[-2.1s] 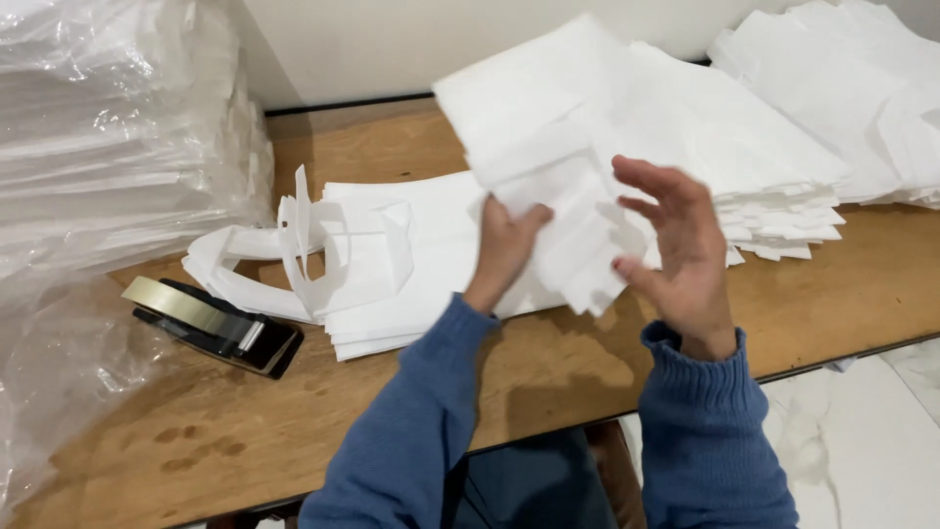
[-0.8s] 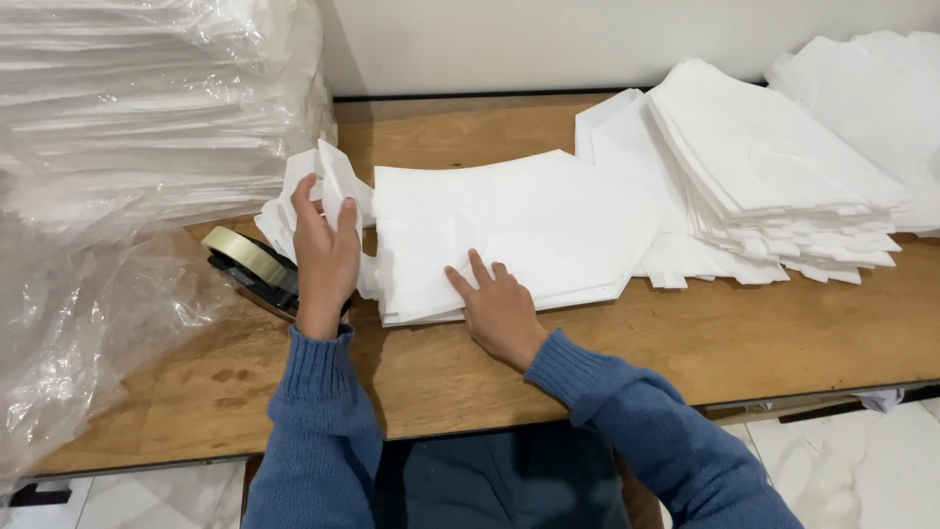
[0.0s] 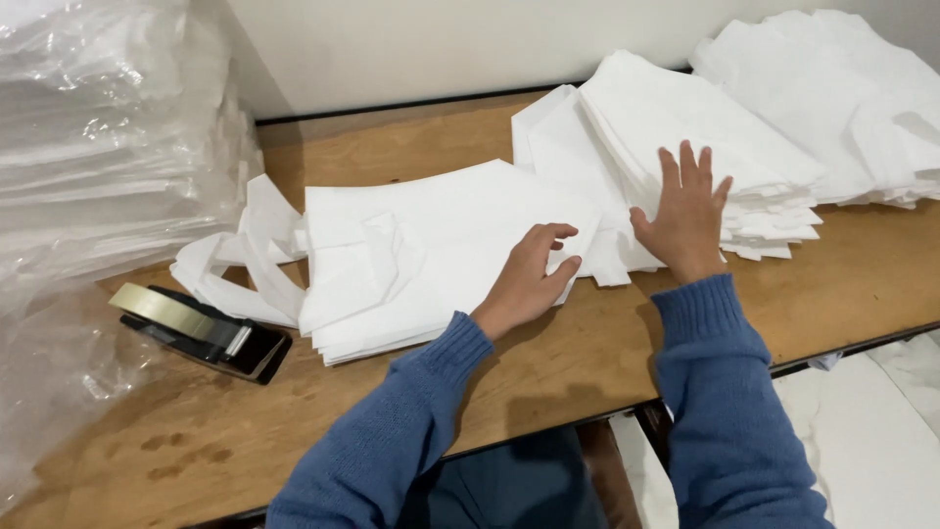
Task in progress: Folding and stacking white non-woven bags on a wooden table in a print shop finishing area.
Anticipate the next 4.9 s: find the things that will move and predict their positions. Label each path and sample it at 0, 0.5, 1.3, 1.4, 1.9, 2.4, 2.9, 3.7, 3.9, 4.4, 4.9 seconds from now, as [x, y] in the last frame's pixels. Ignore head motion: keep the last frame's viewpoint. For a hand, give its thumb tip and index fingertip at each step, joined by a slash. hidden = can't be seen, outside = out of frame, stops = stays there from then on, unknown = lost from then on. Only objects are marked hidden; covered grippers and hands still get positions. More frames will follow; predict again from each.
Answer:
white non-woven bag: [698, 125] [703, 163] [477, 183] [482, 173] [454, 196] [430, 266] [397, 280] stops
white non-woven bag: hidden hidden [680, 139] [680, 139] [680, 139] [680, 139] [680, 139] [624, 171] [511, 174] [507, 165] [469, 189]
left hand: [578, 261]/[573, 233] [618, 314]/[600, 251] [411, 259]/[342, 209] [405, 300]/[347, 224] [373, 238]/[279, 206] [326, 236]/[267, 210] [461, 275]/[449, 233] [625, 290]/[555, 204] [496, 220]/[477, 196] [402, 270]/[348, 217] [344, 243]/[294, 199]
right hand: [638, 213]/[664, 155] [660, 195]/[658, 193] [542, 203]/[525, 200] [541, 205]/[530, 201] [514, 229]/[505, 216] [376, 342]/[376, 298] [458, 297]/[455, 254] [581, 217]/[585, 189] [539, 357]/[551, 230] [546, 209]/[556, 211] [497, 235]/[494, 226]

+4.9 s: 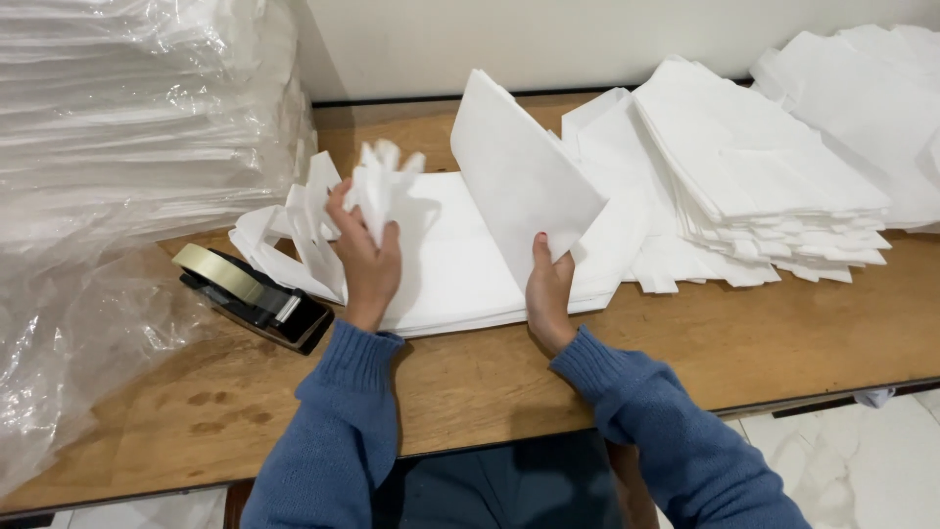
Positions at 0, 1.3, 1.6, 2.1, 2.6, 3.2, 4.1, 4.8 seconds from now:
white non-woven bag: [526, 184] [505, 241] [505, 241] [505, 241] [505, 241] [505, 241] hidden hidden
white non-woven bag: [752, 143] [752, 143] [752, 143] [768, 170] [609, 227] [559, 163] [493, 238] [495, 240]
left hand: [398, 226]/[355, 178] [441, 250]/[425, 234] [531, 291]/[532, 243] [663, 308]/[654, 253] [527, 209]/[523, 175] [448, 281]/[416, 211] [351, 216]/[309, 188] [454, 271]/[404, 203]
right hand: [548, 233]/[544, 224] [448, 302]/[453, 275] [603, 236]/[614, 210] [680, 236]/[685, 223] [626, 410]/[618, 246] [571, 209]/[569, 219] [429, 341]/[430, 290] [619, 194]/[640, 173]

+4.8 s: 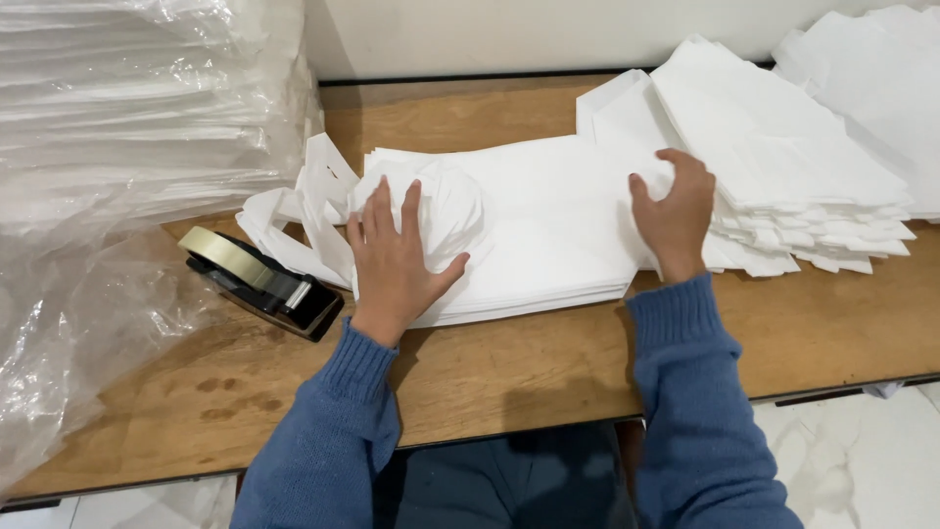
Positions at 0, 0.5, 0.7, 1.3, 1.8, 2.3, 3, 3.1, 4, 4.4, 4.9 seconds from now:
stack of white non-woven bags: [496, 232] [502, 234] [502, 236] [551, 185] [479, 159] [458, 169] stops
left hand: [466, 256]/[416, 185] [542, 321]/[574, 253] [535, 327]/[559, 264] [539, 273]/[580, 222] [450, 262]/[478, 199] [523, 274]/[522, 246] [486, 210]/[489, 204] [489, 213]/[489, 208] [514, 238]/[511, 235] [521, 248]/[514, 226] [498, 237]/[508, 222]
right hand: [637, 178]/[660, 156] [627, 195]/[659, 179] [619, 203]/[641, 186] [688, 204]/[718, 171] [563, 215]/[578, 205] [554, 237]/[543, 240] [549, 272]/[541, 247] [560, 271]/[548, 255] [548, 227]/[547, 226] stops

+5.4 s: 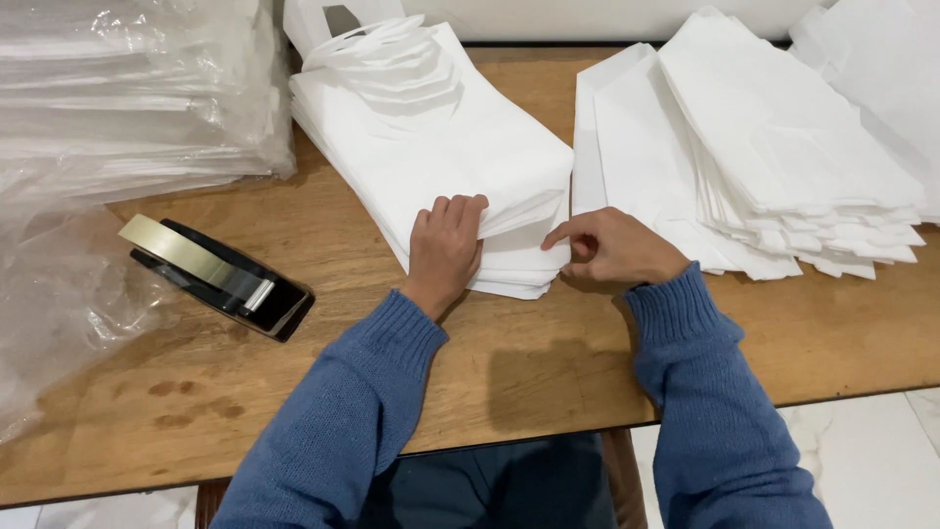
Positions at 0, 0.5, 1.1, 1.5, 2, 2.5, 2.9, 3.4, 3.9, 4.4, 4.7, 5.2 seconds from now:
left hand: [474, 226]/[483, 206] [480, 230]/[483, 204] [518, 249]/[490, 200] [480, 228]/[478, 196] [481, 226]/[477, 196] [508, 254]/[486, 195] [472, 226]/[477, 189] [487, 231]/[477, 191] [515, 247]/[479, 193] [482, 225]/[471, 191] [486, 227]/[473, 191] [513, 256]/[481, 194]
right hand: [569, 272]/[551, 251] [570, 262]/[557, 249] [548, 224]/[548, 219] [555, 261]/[552, 251] [552, 242]/[547, 239] [548, 228]/[546, 229] [560, 237]/[568, 238] [547, 273]/[536, 265] [538, 235]/[532, 229] [544, 280]/[537, 252] [545, 268]/[537, 261] [543, 231]/[543, 229]

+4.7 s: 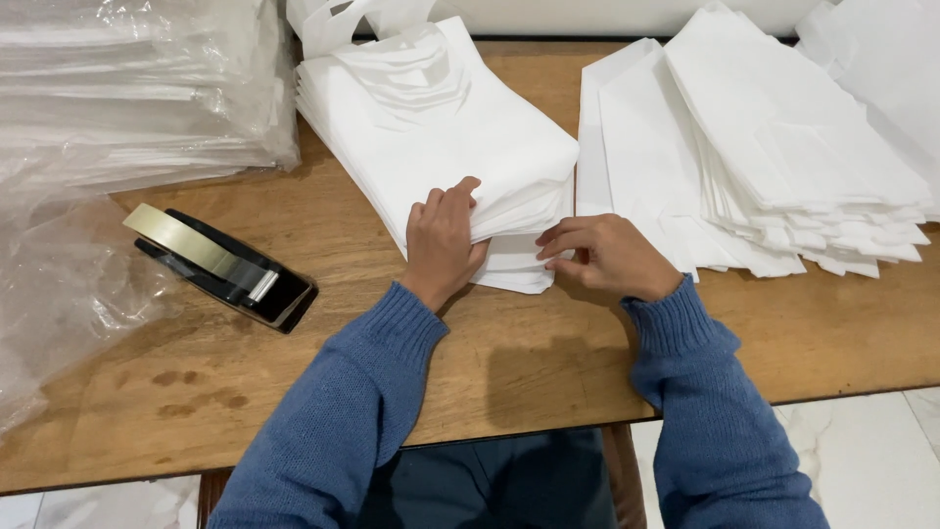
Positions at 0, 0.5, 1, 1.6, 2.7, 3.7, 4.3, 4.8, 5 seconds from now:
left hand: [490, 221]/[477, 185] [516, 250]/[486, 188] [487, 228]/[480, 183] [522, 243]/[482, 184] [500, 228]/[477, 184] [494, 222]/[481, 181] [498, 230]/[483, 181] [483, 217]/[472, 178] [482, 215]/[470, 177]
right hand: [549, 262]/[541, 256] [548, 226]/[548, 223] [560, 280]/[566, 260] [545, 232]/[546, 231] [561, 227]/[562, 226] [544, 275]/[538, 268] [537, 254]/[535, 246] [544, 259]/[559, 254] [549, 300]/[536, 276]

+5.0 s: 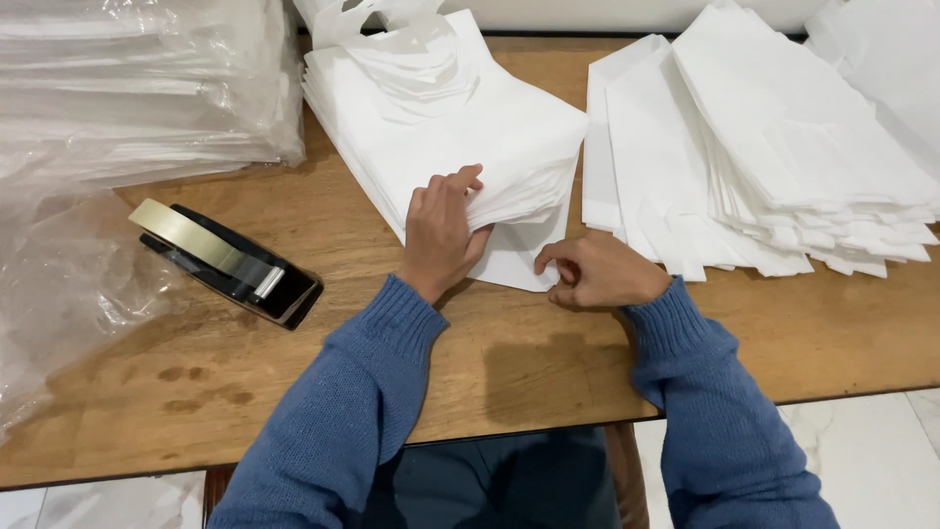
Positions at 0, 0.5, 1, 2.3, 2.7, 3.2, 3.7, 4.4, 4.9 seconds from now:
stack of white non-woven bags: [445, 140] [448, 139] [453, 142] [499, 280] [497, 284] [494, 283] [498, 288] stops
left hand: [490, 213]/[478, 174] [504, 227]/[486, 180] [496, 227]/[506, 213] [365, 164]/[322, 146] [379, 185]/[342, 170] [399, 203]/[345, 170] [369, 237]/[349, 223] [398, 296]/[365, 259] [365, 233]/[322, 201]
right hand: [556, 299]/[544, 275] [558, 225]/[556, 219] [602, 185]/[599, 182] [605, 144]/[598, 128] [574, 144]/[552, 138] [561, 156]/[553, 140] [633, 193]/[587, 187] [612, 239]/[586, 216] [636, 164]/[602, 146]

